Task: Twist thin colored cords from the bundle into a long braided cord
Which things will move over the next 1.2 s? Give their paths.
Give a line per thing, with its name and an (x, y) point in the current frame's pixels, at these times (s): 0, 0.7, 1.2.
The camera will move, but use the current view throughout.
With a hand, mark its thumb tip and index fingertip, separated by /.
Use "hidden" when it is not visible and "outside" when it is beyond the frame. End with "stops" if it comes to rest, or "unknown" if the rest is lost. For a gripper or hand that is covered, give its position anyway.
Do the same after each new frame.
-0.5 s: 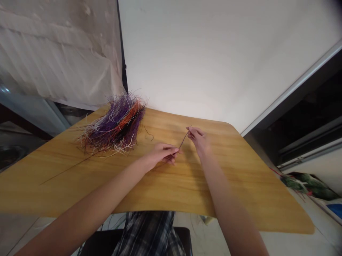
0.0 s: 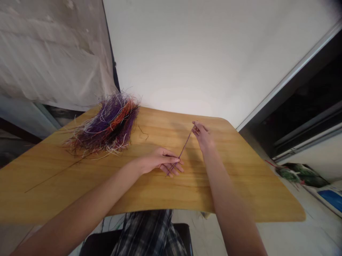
thin purple cord: (183, 149) (183, 153) (159, 176)
left hand: (181, 160)/(182, 163) (183, 167)/(183, 170) (168, 139)/(169, 141)
right hand: (196, 122)/(195, 124) (195, 121)/(194, 123) (168, 132)/(167, 135)

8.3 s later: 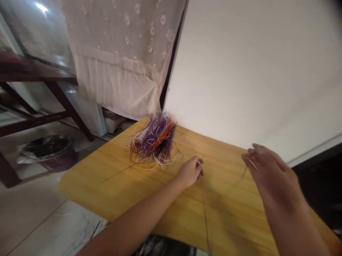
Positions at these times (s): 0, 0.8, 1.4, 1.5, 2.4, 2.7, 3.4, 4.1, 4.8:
thin purple cord: (206, 212) (211, 214) (199, 213) (203, 211) (199, 206) (199, 207) (198, 205) (197, 203) (205, 206)
thin brown cord: (247, 167) (223, 222) (239, 222) (240, 221) (237, 227) (237, 229) (234, 226) (237, 227) (239, 229)
left hand: (205, 165)/(204, 164) (206, 166)/(205, 169) (212, 166)/(207, 163) (214, 166)/(210, 165) stops
right hand: (255, 150)/(255, 147) (207, 165)/(205, 164) (215, 166)/(212, 163) (215, 166)/(212, 163) (213, 166)/(213, 167) (211, 167)/(211, 167) (212, 167)/(213, 167) (213, 167)/(212, 164) (211, 167)/(209, 162)

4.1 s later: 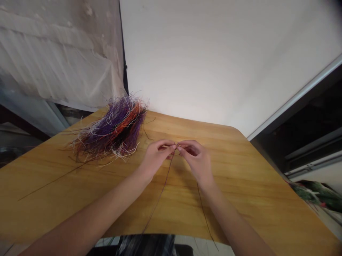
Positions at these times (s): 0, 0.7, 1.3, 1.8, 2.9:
thin purple cord: (162, 189) (171, 189) (167, 146) (168, 144) (172, 147)
thin brown cord: (201, 201) (203, 203) (198, 202) (194, 200) (202, 200)

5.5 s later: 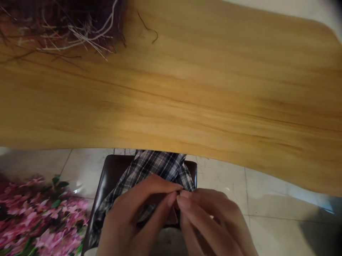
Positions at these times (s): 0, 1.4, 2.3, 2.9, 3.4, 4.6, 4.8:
left hand: (176, 194)/(183, 194) (161, 198)/(166, 193) (162, 194)/(165, 187) (169, 206)/(172, 200) (165, 204)/(171, 202) (173, 193)/(172, 210) (172, 196)/(173, 210)
right hand: (186, 206)/(181, 196) (185, 212)/(169, 210) (180, 205)/(167, 206) (178, 205)/(168, 215) (175, 204)/(171, 215) (177, 203)/(167, 199) (177, 203)/(168, 201)

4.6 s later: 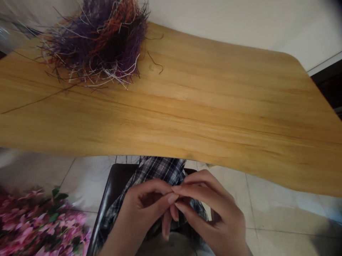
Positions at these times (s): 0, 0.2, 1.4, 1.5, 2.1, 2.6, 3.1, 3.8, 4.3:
left hand: (179, 191)/(178, 205) (178, 194)/(179, 205) (186, 184)/(186, 180) (187, 185)/(187, 180) (185, 186)/(186, 190) (184, 191)/(186, 194) (183, 188)/(183, 197) (184, 186)/(182, 191) (182, 192)/(184, 196)
right hand: (182, 199)/(175, 194) (182, 199)/(175, 195) (189, 185)/(178, 183) (190, 184)/(179, 183) (189, 188)/(183, 186) (189, 192)/(186, 188) (191, 194)/(186, 195) (190, 194)/(184, 193) (190, 194)/(187, 191)

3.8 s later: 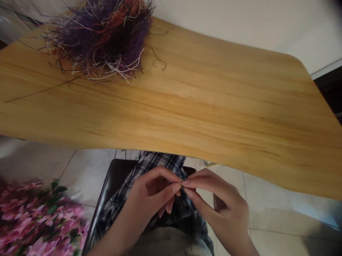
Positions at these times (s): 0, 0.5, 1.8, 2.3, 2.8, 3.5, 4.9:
left hand: (183, 182)/(181, 187) (181, 187)/(183, 191) (188, 189)/(184, 197) (185, 188)/(187, 196) (182, 192)/(186, 200) (191, 205)/(182, 212) (186, 192)/(181, 211)
right hand: (189, 190)/(183, 188) (188, 189)/(185, 186) (191, 190)/(193, 190) (193, 189)/(191, 188) (189, 192)/(196, 192) (190, 214)/(186, 202) (187, 202)/(189, 191)

